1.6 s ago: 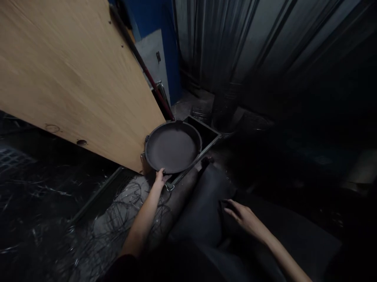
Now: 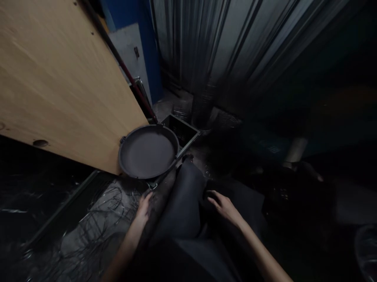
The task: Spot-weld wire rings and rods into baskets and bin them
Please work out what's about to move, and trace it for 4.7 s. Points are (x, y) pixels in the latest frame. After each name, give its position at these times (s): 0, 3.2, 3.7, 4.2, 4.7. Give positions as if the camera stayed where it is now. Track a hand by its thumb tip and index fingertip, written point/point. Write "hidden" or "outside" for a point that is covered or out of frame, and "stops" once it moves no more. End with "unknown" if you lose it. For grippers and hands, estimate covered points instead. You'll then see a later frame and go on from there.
left hand: (152, 193)/(151, 190) (169, 163)/(168, 149) unknown
right hand: (208, 197)/(205, 193) (170, 148)/(169, 149) (221, 224)/(230, 216) (199, 199)/(200, 192) outside/(225, 280)

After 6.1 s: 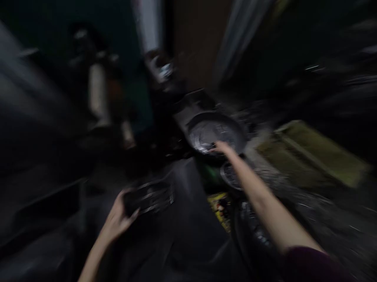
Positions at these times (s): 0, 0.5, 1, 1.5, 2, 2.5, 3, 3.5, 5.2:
round wire basket frame: (150, 197) (155, 196) (161, 195) (153, 197) (153, 198) (155, 182) (150, 173) (146, 165) (138, 164)
U-shaped wire handle: hidden hidden hidden (185, 153) (157, 151) (151, 139) (149, 146) (145, 135) (145, 143)

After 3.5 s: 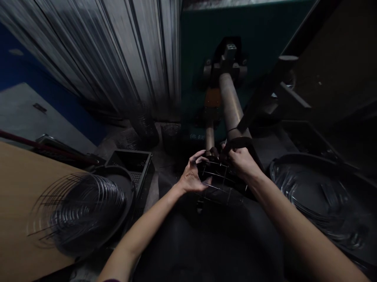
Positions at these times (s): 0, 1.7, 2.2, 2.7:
round wire basket frame: (221, 182) (212, 175) stops
U-shaped wire handle: (226, 147) (215, 154) (215, 154) hidden
U-shaped wire handle: hidden hidden outside (272, 153)
left hand: (211, 179)/(202, 151) (175, 201)/(164, 182) (364, 263)/(352, 227) (262, 213)/(262, 220)
right hand: (218, 143)/(224, 149) (313, 216)/(316, 217) outside (271, 182)/(264, 185)

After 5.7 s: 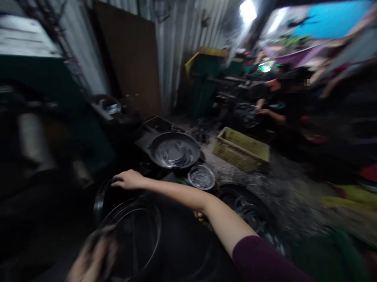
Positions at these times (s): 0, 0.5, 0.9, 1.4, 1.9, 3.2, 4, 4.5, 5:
round wire basket frame: (131, 235) (131, 235) (131, 235) (128, 250) (104, 235) (87, 206) (87, 207) (81, 209) (92, 206)
U-shaped wire handle: hidden hidden hidden (109, 206) (108, 199) hidden hidden hidden hidden
U-shaped wire handle: (100, 197) (115, 202) (103, 211) (109, 199) (94, 189) hidden hidden hidden (101, 178)
right hand: (113, 186)/(114, 181) (110, 194)/(107, 194) (123, 244)/(122, 243) (116, 229)/(123, 221) (86, 212)/(99, 201) (71, 184)/(85, 177) (72, 181)/(88, 173) (68, 182)/(83, 176) (84, 159)/(94, 161)

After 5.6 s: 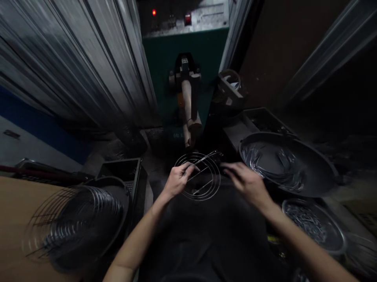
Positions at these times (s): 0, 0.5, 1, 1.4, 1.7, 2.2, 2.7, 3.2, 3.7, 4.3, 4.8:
round wire basket frame: (198, 176) (211, 264) (205, 251) (206, 233) (204, 229) (203, 228) (203, 228) (204, 221) (203, 218) (181, 173) (175, 173)
U-shaped wire handle: (204, 158) (202, 174) (196, 162) (192, 148) (192, 146) (191, 147) (188, 147) (197, 148) (219, 139) (195, 150) (195, 154)
U-shaped wire handle: (210, 162) (202, 176) (196, 163) (192, 150) (192, 148) (191, 148) (188, 148) (197, 150) (218, 140) (196, 157) (198, 160)
left hand: (196, 167)/(201, 171) (192, 175)/(195, 174) (189, 166)/(192, 162) (185, 152)/(187, 150) (185, 150)/(186, 148) (184, 150)/(185, 149) (183, 149)/(184, 151) (185, 149)/(185, 151) (166, 199)/(178, 208) (164, 174)/(167, 180) (160, 166)/(167, 172)
right hand: (218, 172)/(211, 167) (221, 181)/(215, 174) (212, 168)/(203, 160) (204, 153)/(198, 150) (202, 151)/(197, 148) (198, 150)/(199, 149) (197, 149)/(200, 151) (211, 156)/(212, 164) (241, 163)/(233, 167) (296, 213)/(297, 210) (286, 196)/(286, 194)

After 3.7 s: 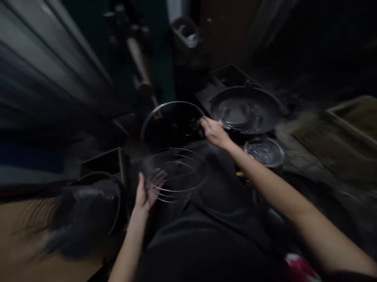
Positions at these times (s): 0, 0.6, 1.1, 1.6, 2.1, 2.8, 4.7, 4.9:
round wire basket frame: (176, 175) (151, 147) (145, 148) (140, 144) (136, 146) (136, 146) (162, 152) (150, 146)
U-shaped wire handle: (174, 103) (160, 122) (158, 125) (154, 123) (150, 125) (146, 123) (172, 129) (165, 126)
U-shaped wire handle: (174, 104) (162, 128) (162, 130) (159, 129) (153, 132) (151, 132) (176, 133) (169, 131)
small metal wire clip: hidden hidden hidden (162, 121) (153, 123) (153, 121) hidden hidden
left hand: (142, 173)/(156, 176) (134, 152)/(137, 157) (126, 146)/(137, 150) (123, 143)/(133, 147) (120, 143)/(130, 147) (118, 139)/(127, 143) (137, 144)/(144, 149) (135, 144)/(140, 147)
right hand: (197, 120)/(194, 127) (250, 150)/(252, 148) (240, 139)/(241, 138) (160, 121)/(165, 124) (152, 124)/(158, 124) (153, 121)/(158, 122) (251, 148)/(258, 153) (253, 151)/(260, 154)

